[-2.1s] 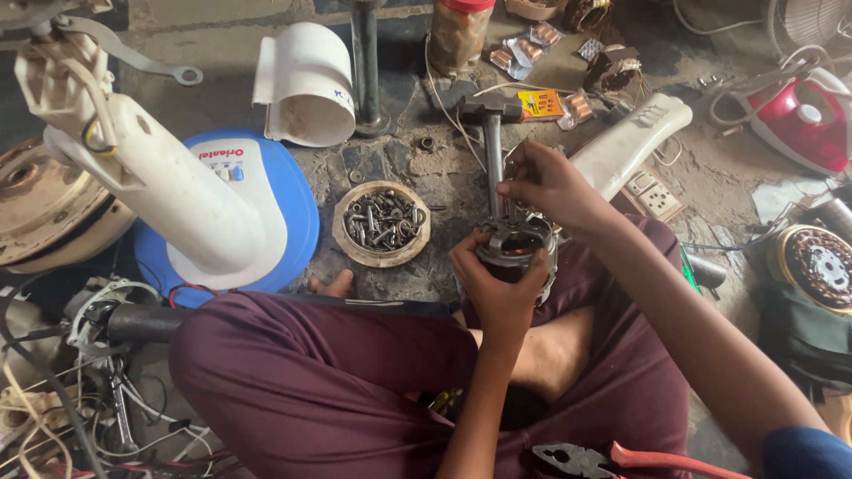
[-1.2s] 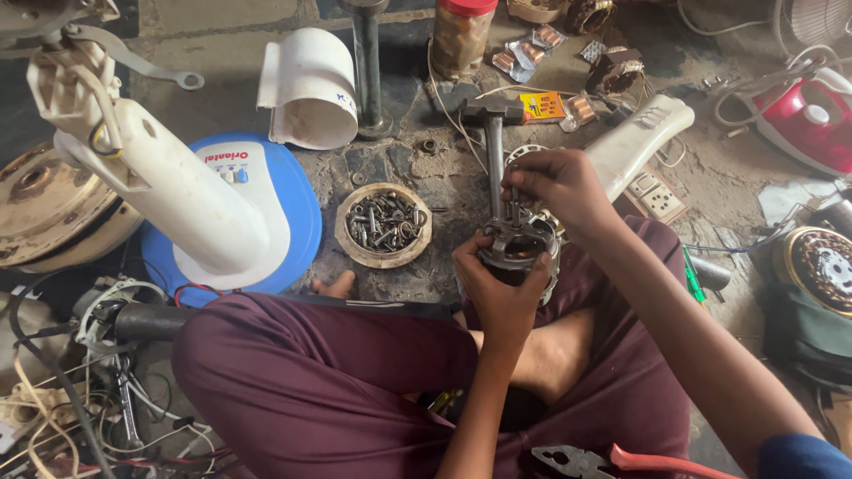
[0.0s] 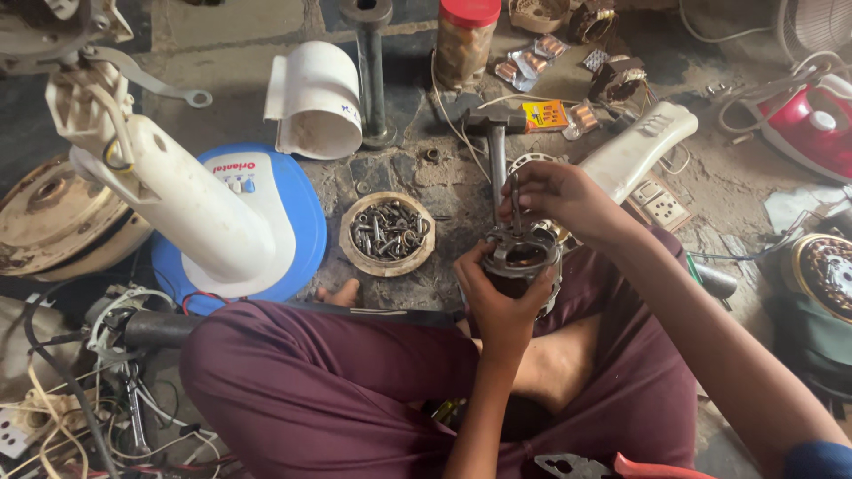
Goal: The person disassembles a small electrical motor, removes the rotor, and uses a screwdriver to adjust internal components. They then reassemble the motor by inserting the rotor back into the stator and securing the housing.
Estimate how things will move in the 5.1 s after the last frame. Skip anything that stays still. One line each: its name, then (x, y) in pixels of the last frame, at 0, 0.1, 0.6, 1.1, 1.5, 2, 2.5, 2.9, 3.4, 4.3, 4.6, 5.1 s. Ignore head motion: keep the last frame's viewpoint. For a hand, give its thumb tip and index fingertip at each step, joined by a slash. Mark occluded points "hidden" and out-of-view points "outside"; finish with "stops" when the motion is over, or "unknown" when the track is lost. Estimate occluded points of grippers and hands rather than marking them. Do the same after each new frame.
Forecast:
silver metal motor housing: (520, 253) (520, 251) (518, 252) (521, 253) (544, 271) (601, 288) (598, 274) (592, 273) (587, 278) (578, 282) (573, 277) (543, 261)
copper-wound motor stator: (518, 278) (517, 277) (515, 278) (518, 278) (541, 305) (586, 316) (575, 308) (576, 308) (575, 313) (564, 318) (561, 312) (540, 295)
rotor with steel shaft: (516, 229) (516, 227) (515, 228) (520, 232) (543, 242) (605, 263) (600, 237) (604, 243) (596, 250) (574, 248) (572, 248) (538, 233)
white plastic fan neck with vent slots: (634, 153) (634, 153) (634, 153) (634, 153) (634, 153) (634, 153) (672, 160) (677, 161) (677, 168) (661, 173) (660, 167) (636, 163)
left hand: (553, 269)/(491, 244) (551, 270)/(491, 245) (549, 269)/(491, 245) (553, 272)/(493, 245) (508, 249)/(501, 222) (595, 243)/(592, 245) (608, 225)/(623, 197) (636, 208)/(629, 191) (629, 211)/(605, 200) (621, 228)/(590, 224) (554, 235)/(555, 226) (512, 243)/(530, 226)
right hand: (519, 202)/(505, 190) (518, 201)/(504, 190) (519, 201)/(504, 184) (504, 204)/(511, 188) (578, 258)/(585, 248) (619, 354)/(638, 286) (565, 297)/(599, 233) (562, 301)/(600, 232) (564, 306)/(599, 238) (552, 308)/(588, 239) (553, 303)/(588, 233) (646, 461)/(643, 403)

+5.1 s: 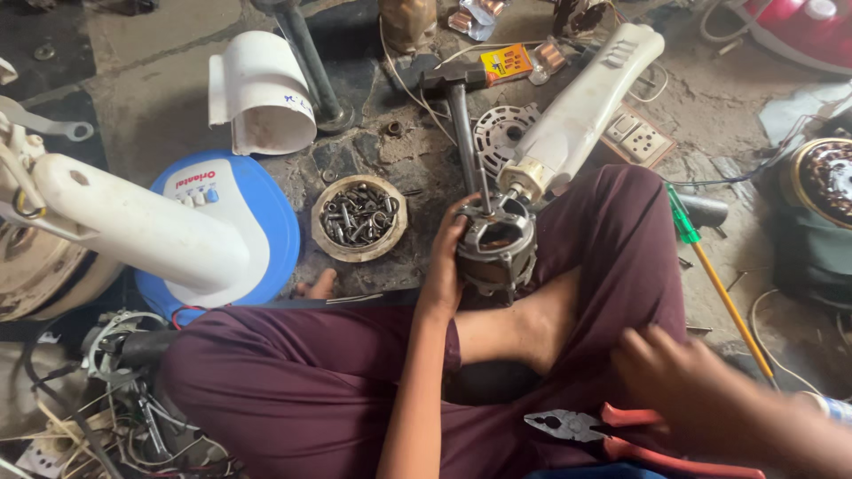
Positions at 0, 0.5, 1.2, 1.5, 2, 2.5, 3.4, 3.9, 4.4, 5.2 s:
silver metal motor housing: (495, 230) (495, 226) (518, 233) (500, 238) (497, 234) (505, 242) (511, 247) (509, 242) (515, 231) (515, 238)
copper-wound motor stator: (497, 266) (495, 263) (519, 273) (499, 279) (497, 270) (501, 278) (499, 283) (501, 277) stops
rotor with steel shaft: (486, 202) (488, 200) (518, 205) (498, 210) (497, 201) (509, 221) (530, 210) (516, 214) (507, 199) (503, 203)
white plastic fan neck with vent slots: (583, 108) (586, 108) (603, 108) (569, 118) (571, 115) (576, 109) (568, 117) (564, 119) (591, 103) (595, 111)
red-handled pliers: (606, 430) (602, 413) (577, 194) (610, 210) (603, 140) (540, 208) (538, 288) (605, 430) stops
left hand: (458, 218)/(479, 195) (435, 207)/(478, 195) (462, 216)/(500, 203) (455, 227)/(480, 212) (435, 218)/(480, 205) (415, 219)/(477, 205) (430, 215)/(489, 204) (469, 218)/(498, 207) (484, 195)/(496, 160) (519, 179)/(527, 174)
right hand: (632, 414)/(627, 356) (618, 431)/(605, 379) (568, 231)/(571, 197) (592, 258)/(593, 222) (586, 177)/(583, 172) (545, 224)/(562, 199) (532, 304)/(517, 328) (567, 319)/(583, 248) (490, 247)/(519, 189) (488, 252)/(513, 193)

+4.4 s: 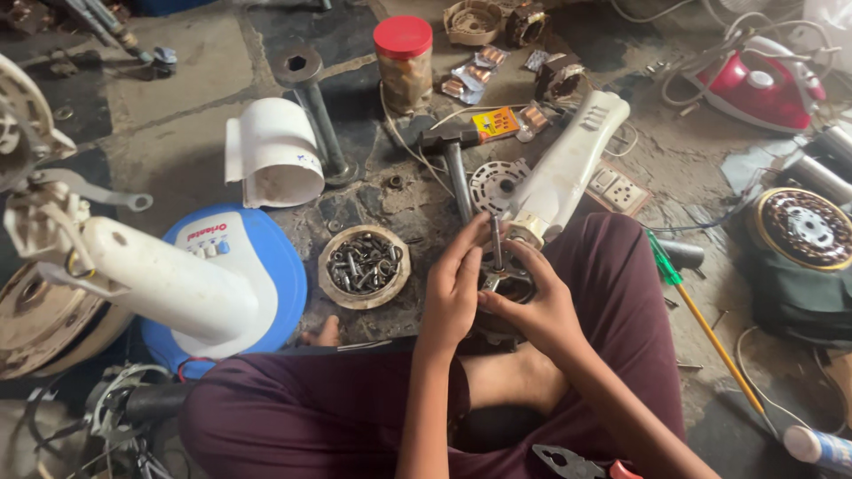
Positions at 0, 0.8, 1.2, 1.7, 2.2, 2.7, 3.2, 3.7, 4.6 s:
silver metal motor housing: (506, 283) (507, 290) (506, 288) (501, 285) (487, 289) (476, 284) (497, 281) (491, 290) (494, 292)
copper-wound motor stator: (498, 323) (498, 328) (497, 326) (499, 321) (484, 325) (476, 321) (492, 317) (487, 327) (490, 330)
rotor with steel shaft: (498, 253) (494, 256) (496, 257) (493, 254) (481, 258) (466, 259) (487, 251) (478, 258) (482, 261)
white plastic fan neck with vent slots: (570, 164) (576, 173) (576, 172) (566, 169) (546, 174) (543, 174) (566, 166) (564, 173) (578, 179)
red-handled pliers: (607, 470) (607, 470) (607, 470) (607, 470) (638, 440) (625, 308) (613, 474) stops
left hand: (475, 250)/(486, 217) (508, 234)/(515, 230) (498, 241)/(510, 231) (472, 240)/(511, 248) (434, 244)/(489, 241) (415, 239)/(478, 240) (451, 242)/(485, 226) (484, 229)/(483, 225) (478, 239)/(488, 212)
right hand: (484, 299)/(509, 242) (481, 304)/(503, 246) (482, 306)/(507, 245) (532, 351)/(552, 281) (664, 439)/(656, 436) (636, 356)/(646, 318) (503, 329)/(522, 237) (487, 325)/(507, 263) (490, 326)/(511, 264)

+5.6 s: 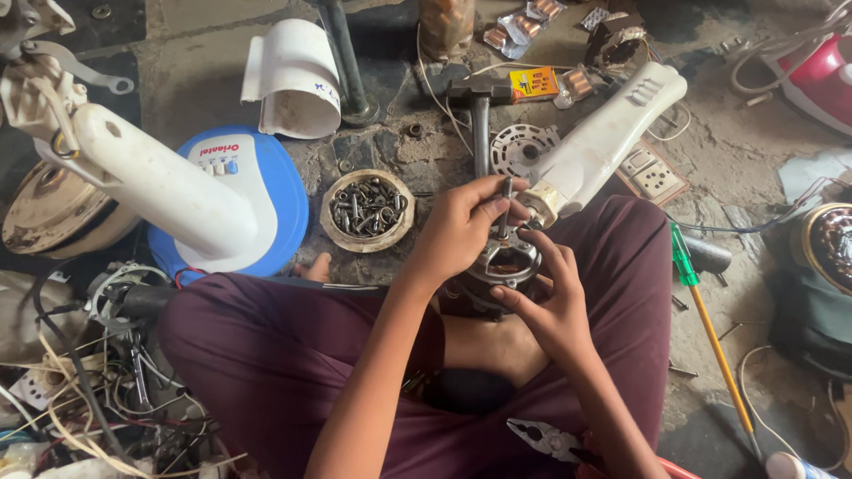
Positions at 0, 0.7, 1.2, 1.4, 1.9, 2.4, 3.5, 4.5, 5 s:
silver metal motor housing: (507, 259) (505, 260) (507, 258) (506, 258) (508, 260) (502, 249) (464, 228) (448, 224) (449, 220)
copper-wound motor stator: (495, 291) (492, 293) (493, 291) (493, 291) (496, 291) (498, 282) (472, 258) (456, 254) (460, 252)
rotor with steel shaft: (505, 224) (502, 225) (502, 223) (502, 222) (503, 226) (502, 218) (455, 196) (438, 192) (439, 190)
white plastic fan neck with vent slots: (606, 140) (601, 143) (600, 135) (600, 135) (599, 138) (605, 136) (580, 130) (557, 131) (557, 130)
red-handled pliers: (580, 448) (580, 448) (580, 448) (580, 448) (580, 448) (580, 448) (581, 457) (525, 211) (505, 214)
left hand: (506, 200)/(524, 186) (510, 196)/(515, 195) (515, 195)/(518, 192) (512, 188)/(517, 190) (509, 188)/(513, 191) (489, 249)/(486, 215) (492, 261)/(422, 216) (474, 256)/(405, 216) (475, 259)/(408, 214)
right hand: (492, 292)/(523, 231) (489, 293)/(521, 233) (490, 291)/(522, 231) (489, 290)/(521, 230) (489, 292)/(519, 232) (500, 294)/(525, 226) (594, 467)/(595, 437) (568, 215)/(533, 201) (594, 253)/(527, 215)

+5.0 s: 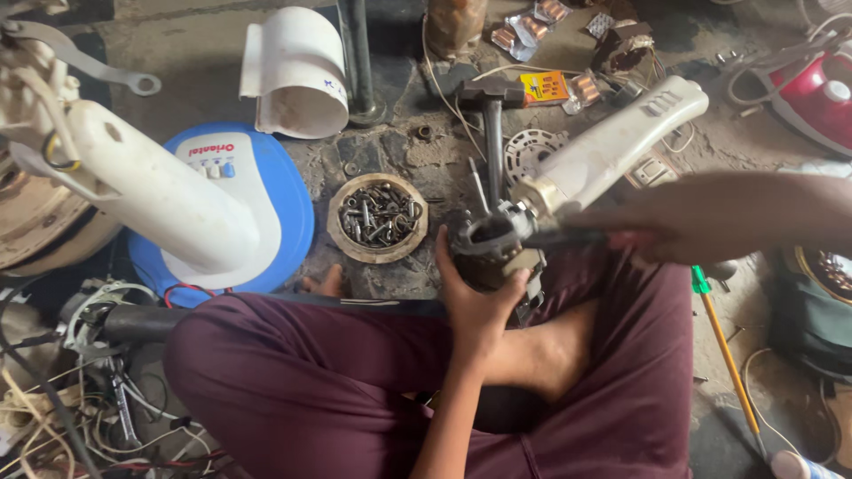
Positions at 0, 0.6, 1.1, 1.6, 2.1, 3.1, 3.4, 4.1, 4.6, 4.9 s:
silver metal motor housing: (491, 232) (491, 231) (509, 231) (525, 223) (545, 213) (539, 229) (526, 240) (590, 120) (476, 90) (458, 114)
copper-wound motor stator: (503, 265) (500, 262) (517, 260) (511, 251) (503, 250) (500, 256) (499, 261) (502, 265) (506, 258) (504, 243)
rotor with steel shaft: (482, 200) (483, 198) (508, 197) (550, 198) (565, 198) (545, 223) (526, 239) (521, 263) (522, 260) (509, 241)
white plastic fan neck with vent slots: (614, 144) (613, 147) (622, 143) (633, 142) (665, 160) (666, 168) (699, 182) (676, 197) (641, 167) (653, 177)
red-handled pliers: (610, 238) (656, 321) (627, 443) stops
left hand: (523, 273)/(444, 223) (523, 273)/(449, 225) (544, 279)/(465, 219) (532, 272)/(483, 183) (510, 279)/(483, 209) (520, 261)/(515, 230) (517, 260)/(502, 236) (516, 271)/(512, 258) (521, 270)/(517, 251) (531, 275)/(507, 224)
right hand: (653, 269)/(575, 227) (628, 293)/(588, 228) (606, 295)/(581, 205) (569, 265)/(511, 182) (573, 259)/(529, 164) (576, 269)/(531, 176) (561, 282)/(526, 186) (612, 208)/(583, 77) (484, 141)/(495, 54) (474, 151)/(481, 79)

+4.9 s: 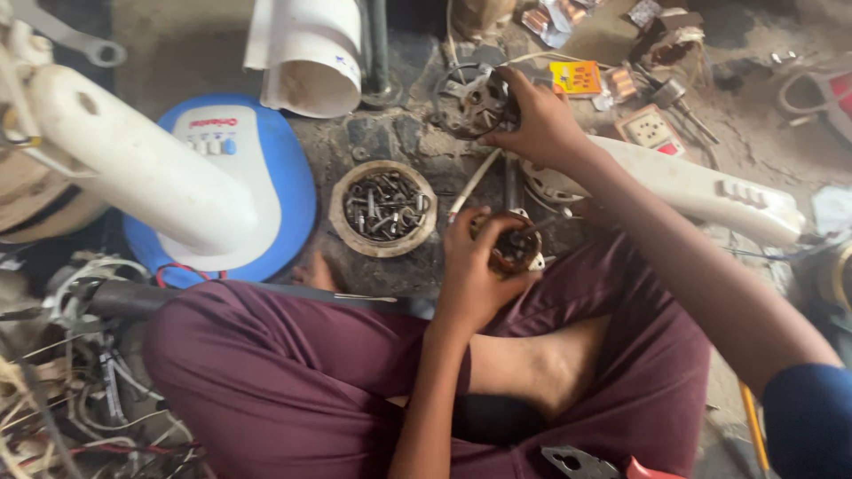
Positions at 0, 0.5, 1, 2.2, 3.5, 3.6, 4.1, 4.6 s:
silver metal motor housing: (477, 101) (466, 160) stops
copper-wound motor stator: (511, 246) (510, 244) (507, 242) (514, 242) (526, 255) stops
rotor with steel shaft: (516, 245) (530, 226) (529, 228) (703, 248) (440, 316) (415, 332) (446, 329) (411, 329)
white plastic fan neck with vent slots: (679, 186) (662, 183) stops
left hand: (536, 282)/(517, 227) (531, 269)/(503, 217) (533, 270)/(507, 214) (528, 280)/(500, 211) (466, 320)/(442, 302) (418, 313)/(409, 302) (436, 301)/(442, 300) (378, 306)/(411, 296)
right hand: (489, 144)/(504, 66) (521, 243)/(521, 213) (522, 236)/(524, 220) outside (647, 361)/(655, 354) (690, 352)/(696, 346) (714, 369)/(724, 338) (482, 392)/(467, 382)

